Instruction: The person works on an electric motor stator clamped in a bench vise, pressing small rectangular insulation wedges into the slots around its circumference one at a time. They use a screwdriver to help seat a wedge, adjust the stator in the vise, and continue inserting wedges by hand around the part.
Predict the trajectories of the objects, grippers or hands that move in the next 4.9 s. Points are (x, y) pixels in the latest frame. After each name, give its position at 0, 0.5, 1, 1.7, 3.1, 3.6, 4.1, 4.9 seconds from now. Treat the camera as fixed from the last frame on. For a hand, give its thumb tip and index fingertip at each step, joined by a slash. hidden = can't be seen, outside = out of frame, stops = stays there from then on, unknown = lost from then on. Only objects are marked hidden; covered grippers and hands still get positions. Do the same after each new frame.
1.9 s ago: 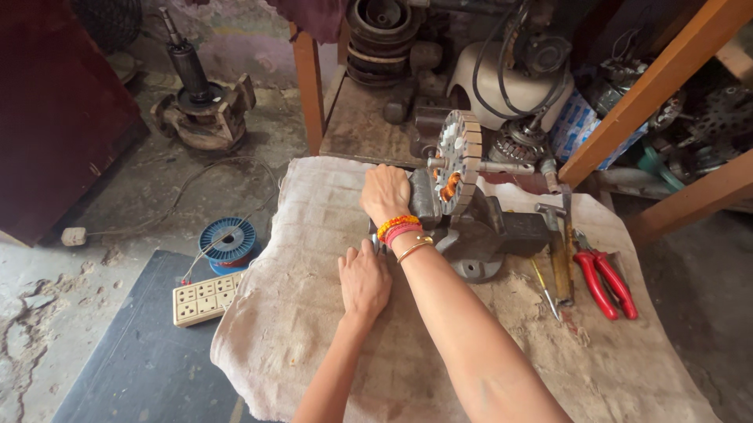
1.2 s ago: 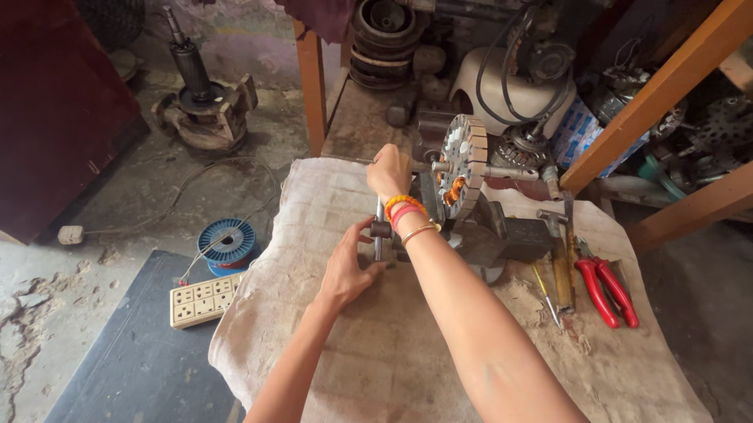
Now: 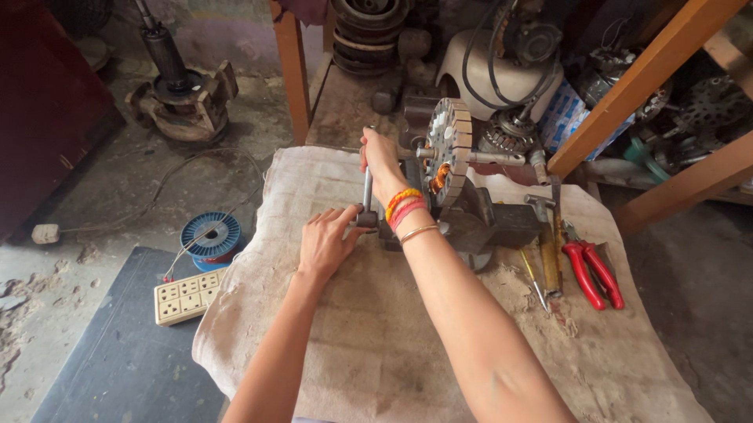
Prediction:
grey metal bench vise: (456, 221) (449, 220) (445, 219) (450, 219) (439, 222) (440, 221) (435, 227) (444, 230)
round slotted motor stator: (448, 154) (448, 154) (448, 154) (448, 154) (448, 154) (437, 156) (434, 160) (450, 156)
left hand: (366, 229)/(359, 209) (362, 232)/(357, 214) (358, 233)/(354, 219) (361, 226)/(358, 196) (361, 230)/(355, 215) (361, 197)/(364, 205) (358, 198)/(359, 203) (435, 134)/(430, 127)
right hand: (368, 129)/(363, 141) (369, 128)/(360, 148) (368, 135)/(358, 153) (365, 128)/(354, 141) (347, 233)/(361, 192) (530, 214)/(523, 208) (530, 224)/(521, 224) (489, 128)/(486, 107)

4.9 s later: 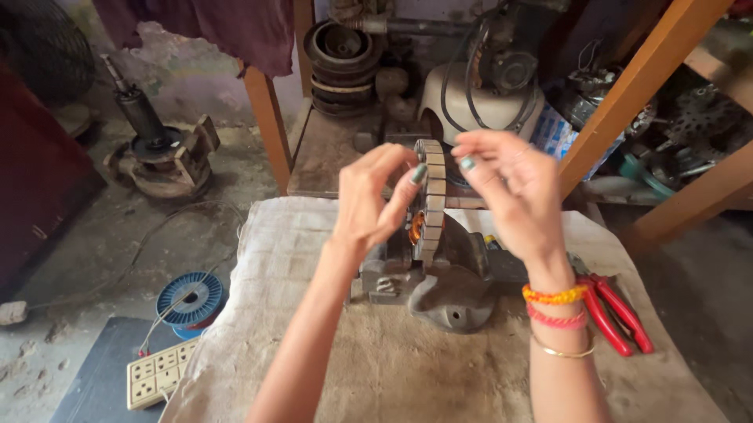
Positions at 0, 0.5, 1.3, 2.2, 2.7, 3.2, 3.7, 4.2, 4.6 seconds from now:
small insulation wedge: hidden hidden hidden hidden hidden (422, 172) (421, 171) (451, 185) (437, 185)
left hand: (415, 173)/(410, 166) (421, 179)/(420, 164) (423, 176)/(420, 161) (410, 177)/(421, 166) (422, 176)/(425, 161) (397, 166)/(413, 155) (407, 174)/(416, 164) (428, 184)/(441, 170) (421, 181)/(428, 172)
right hand: (473, 162)/(466, 140) (448, 179)/(441, 158) (446, 170)/(444, 164) (450, 178)/(446, 167) (450, 175)/(446, 168) (464, 177)/(460, 170) (481, 175)/(479, 148) (452, 200)/(455, 171) (451, 196)/(449, 180)

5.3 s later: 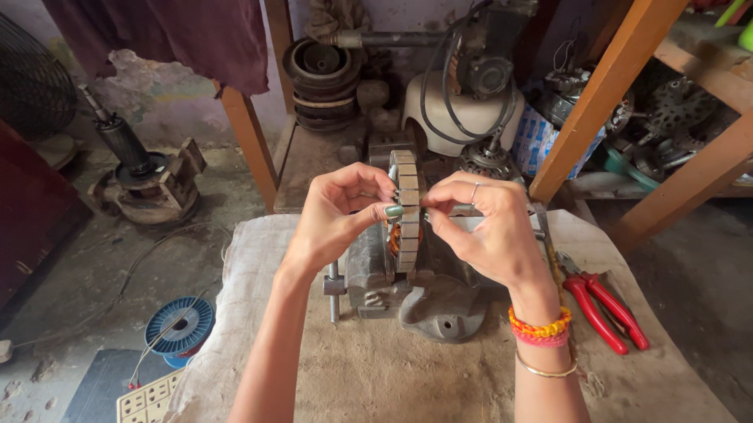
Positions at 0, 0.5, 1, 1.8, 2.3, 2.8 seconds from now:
right hand: (433, 213)/(427, 201) (433, 212)/(428, 203) (439, 201)/(435, 189) (433, 204)/(432, 189) (440, 196)/(437, 186) (437, 207)/(434, 188)

